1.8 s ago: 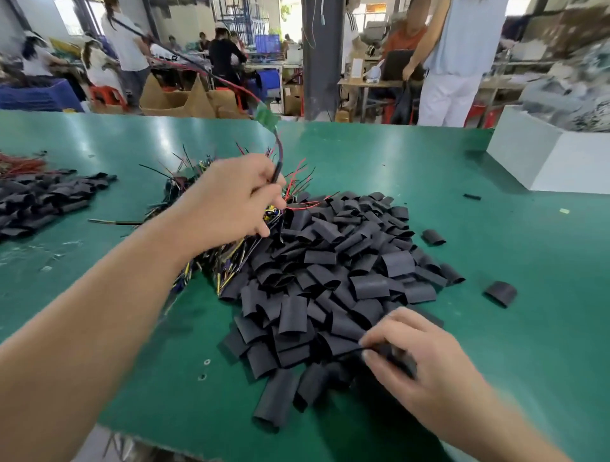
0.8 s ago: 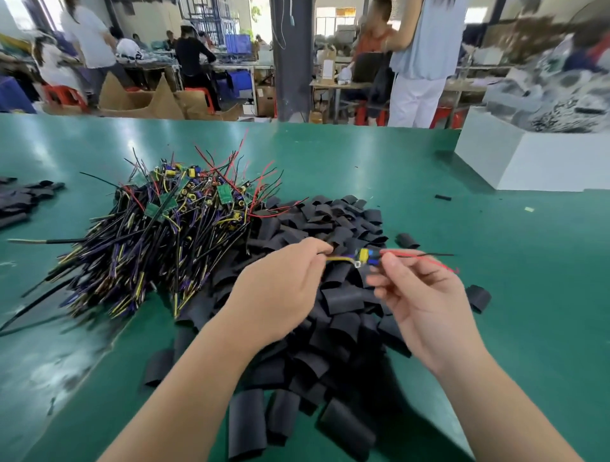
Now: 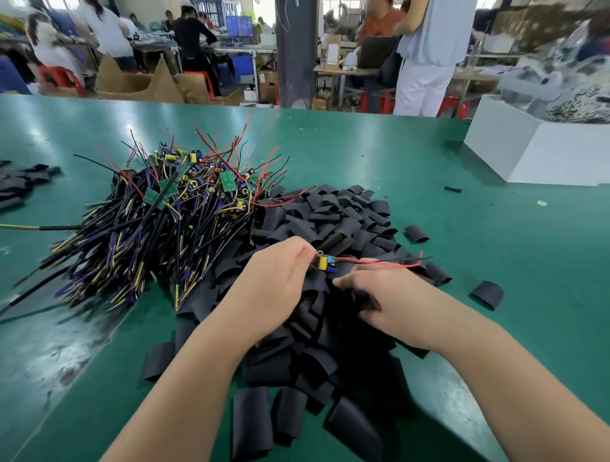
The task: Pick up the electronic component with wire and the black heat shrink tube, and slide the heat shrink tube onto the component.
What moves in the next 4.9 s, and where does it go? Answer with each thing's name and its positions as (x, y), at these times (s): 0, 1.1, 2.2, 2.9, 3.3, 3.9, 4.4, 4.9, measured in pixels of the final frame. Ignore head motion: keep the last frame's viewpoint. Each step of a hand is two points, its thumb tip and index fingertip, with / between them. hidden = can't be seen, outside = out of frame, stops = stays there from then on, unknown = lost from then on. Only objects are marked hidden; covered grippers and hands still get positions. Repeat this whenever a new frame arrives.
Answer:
small circuit board with wires: (326, 263) (356, 253) (331, 273) (368, 263) (364, 263) (366, 267) (369, 271) (526, 268)
black heat shrink tube: hidden (477, 233) (429, 250) (412, 252) (403, 256) (393, 269) (370, 271) (526, 268)
left hand: (311, 243)/(307, 265) (352, 249)/(373, 258) (333, 283)/(333, 268) (346, 263)/(371, 273) (347, 267)/(359, 273) (350, 268)/(363, 275) (354, 272)/(339, 270) (297, 250)/(300, 248)
right hand: (356, 303)/(322, 268) (471, 236)/(452, 224) (420, 243)/(428, 242) (425, 264)/(408, 227) (414, 264)/(398, 243) (389, 283)/(391, 256) (361, 283)/(367, 230) (522, 279)/(537, 263)

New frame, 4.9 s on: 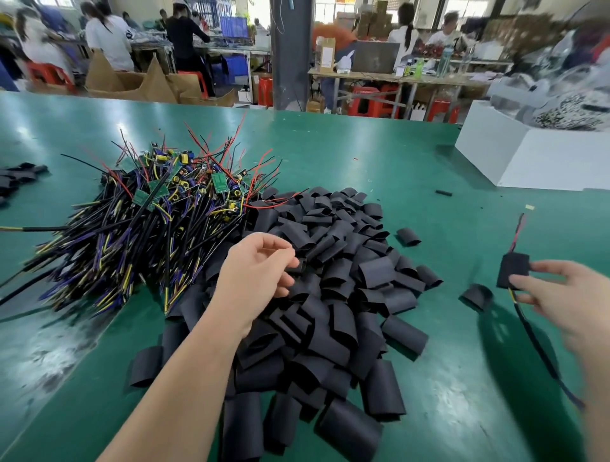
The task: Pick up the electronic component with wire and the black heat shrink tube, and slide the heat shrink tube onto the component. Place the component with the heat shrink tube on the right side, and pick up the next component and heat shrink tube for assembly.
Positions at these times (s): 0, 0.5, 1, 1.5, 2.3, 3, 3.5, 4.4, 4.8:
small circuit board with wires: (513, 271) (526, 279) (532, 278) stops
black heat shrink tube: (513, 271) (526, 279) (532, 278) stops
small circuit board with wires: hidden hidden hidden (351, 184) (348, 247) (304, 229) (308, 241) (309, 241) (338, 256)
black heat shrink tube: hidden hidden hidden hidden hidden (332, 254) (458, 243) (463, 229) (380, 252)
left hand: (287, 251)/(290, 249) (202, 217)/(190, 195) (170, 197)/(156, 172) (272, 204)/(288, 191) (328, 236)/(340, 250) (283, 220)/(300, 216) (287, 230)/(305, 227) (282, 227)/(306, 226) (316, 245)/(335, 242)
right hand: (509, 281)/(524, 265) (526, 261)/(525, 249) (439, 274)/(435, 266) (406, 267)/(380, 241) (418, 249)/(414, 238) (321, 268)/(335, 247) (461, 240)/(468, 258) (487, 236)/(463, 196) (368, 273)/(380, 237)

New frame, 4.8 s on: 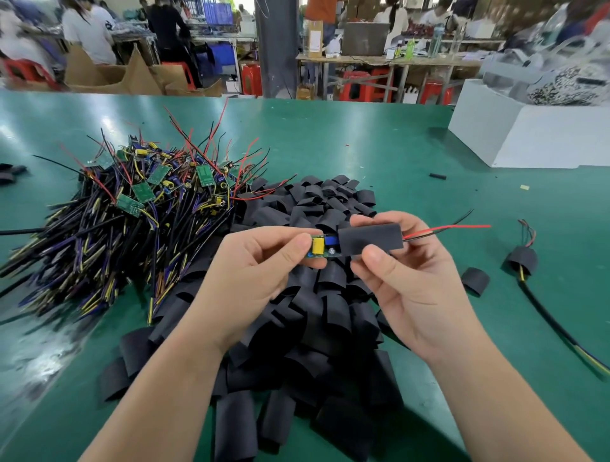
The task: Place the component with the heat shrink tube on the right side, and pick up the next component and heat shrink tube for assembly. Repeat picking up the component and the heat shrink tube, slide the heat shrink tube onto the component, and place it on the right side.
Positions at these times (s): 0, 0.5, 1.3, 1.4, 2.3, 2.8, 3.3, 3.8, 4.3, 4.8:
small circuit board with wires: (324, 246) (329, 251) (453, 202) (507, 199) (501, 246) stops
black heat shrink tube: (370, 239) (360, 249) (453, 201) (507, 197) (501, 246) stops
small circuit board with wires: hidden hidden hidden hidden hidden (234, 131) (345, 227) (347, 241) (314, 245) (283, 234)
left hand: (303, 236)/(324, 231) (314, 246)/(332, 241) (281, 235)/(290, 226) (240, 226)/(249, 211) (150, 194)/(142, 199) (168, 167)/(180, 166) (269, 237)/(279, 227) (323, 261)/(323, 214) (287, 246)/(288, 268) (259, 238)/(269, 255)
right hand: (358, 262)/(372, 224) (354, 268)/(360, 237) (452, 203)/(438, 204) (514, 201)/(506, 199) (478, 267)/(491, 261) (405, 254)/(391, 250) (370, 241)/(363, 226) (363, 232)/(363, 248) (364, 265)/(349, 249) (337, 255)/(344, 255)

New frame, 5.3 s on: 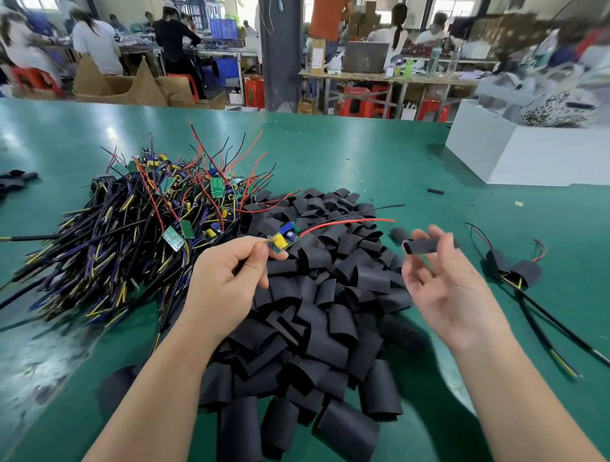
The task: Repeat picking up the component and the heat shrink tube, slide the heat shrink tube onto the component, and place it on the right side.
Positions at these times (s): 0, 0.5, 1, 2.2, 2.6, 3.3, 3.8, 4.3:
small circuit board with wires: (283, 237) (305, 248) (315, 263) (332, 276) (335, 275) (475, 268) hidden hidden
black heat shrink tube: (426, 246) (425, 241) (419, 233) (345, 271) (335, 274) (475, 268) hidden hidden
black heat shrink tube: (472, 294) (472, 294) (472, 294) (472, 294) (472, 294) (472, 294) (415, 298) (417, 302)
left hand: (260, 243)/(287, 254) (279, 251)/(304, 260) (292, 262)/(312, 273) (320, 281)/(313, 296) (320, 278)/(304, 201) (231, 258)/(226, 234) (209, 253)/(200, 234) (197, 235)/(176, 217)
right hand: (444, 236)/(431, 230) (446, 230)/(415, 227) (444, 226)/(419, 215) (349, 263)/(346, 264) (335, 279)/(334, 240) (487, 274)/(482, 262) (416, 280)/(408, 269) (422, 274)/(411, 267)

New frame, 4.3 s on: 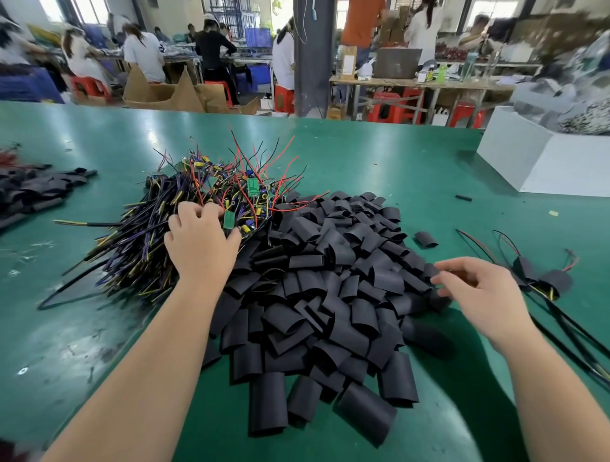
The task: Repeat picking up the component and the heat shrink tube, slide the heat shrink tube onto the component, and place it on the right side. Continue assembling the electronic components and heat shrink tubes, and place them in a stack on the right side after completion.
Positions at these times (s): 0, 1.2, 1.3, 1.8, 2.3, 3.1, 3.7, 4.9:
small circuit board with wires: hidden (320, 238) (319, 237) (342, 243) (350, 257) (355, 256) (324, 236) (326, 251)
black heat shrink tube: hidden hidden hidden (392, 271) (389, 274) (388, 278) (426, 259) (463, 238)
left hand: (235, 229)/(217, 212) (307, 229)/(319, 205) (307, 229)/(309, 203) (328, 238)/(332, 226) (331, 246)/(334, 250) (345, 262)/(350, 268) (306, 237)/(319, 251) (313, 250)/(319, 266)
right hand: (444, 275)/(433, 268) (328, 340)/(318, 307) (329, 327)/(319, 282) (375, 283)/(363, 257) (347, 263)/(349, 257) (360, 259)/(362, 255) (422, 251)/(409, 229) (474, 225)/(455, 227)

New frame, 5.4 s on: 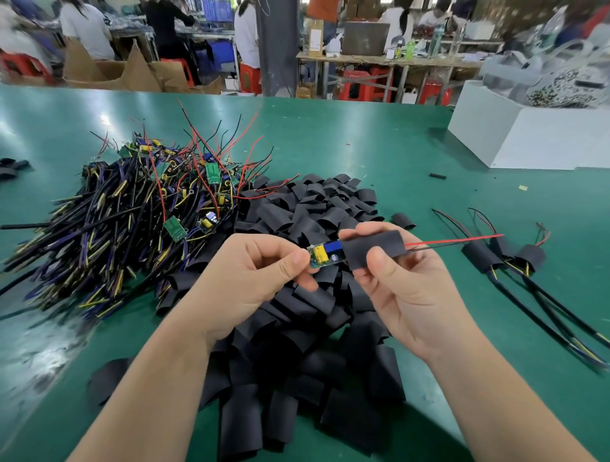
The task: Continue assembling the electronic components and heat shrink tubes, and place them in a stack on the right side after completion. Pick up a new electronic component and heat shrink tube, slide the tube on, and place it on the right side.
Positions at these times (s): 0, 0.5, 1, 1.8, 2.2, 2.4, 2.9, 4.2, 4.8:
small circuit board with wires: (327, 253) (332, 262) (346, 262) (353, 246) (360, 233) (481, 190) (492, 250) (487, 255) hidden
black heat shrink tube: (374, 249) (369, 251) (349, 261) (353, 246) (360, 233) (481, 188) (492, 250) (487, 255) hidden
small circuit board with wires: (175, 229) (175, 229) (175, 229) (175, 229) (175, 229) (175, 229) (176, 231) (291, 237) (299, 246)
black heat shrink tube: hidden hidden hidden hidden hidden hidden hidden (375, 271) (440, 213)
left hand: (313, 252)/(320, 265) (321, 265)/(324, 283) (326, 262)/(327, 278) (332, 258)/(340, 236) (328, 248)/(327, 213) (242, 186)/(270, 192) (192, 243)/(159, 214) (276, 237)/(296, 215) (280, 239)/(308, 230)
right hand: (375, 254)/(362, 232) (372, 243)/(352, 252) (344, 265)/(334, 249) (357, 251)/(357, 226) (366, 240)/(362, 211) (483, 192)/(478, 193) (496, 256)/(486, 244) (361, 284)/(363, 261) (465, 206)/(445, 207)

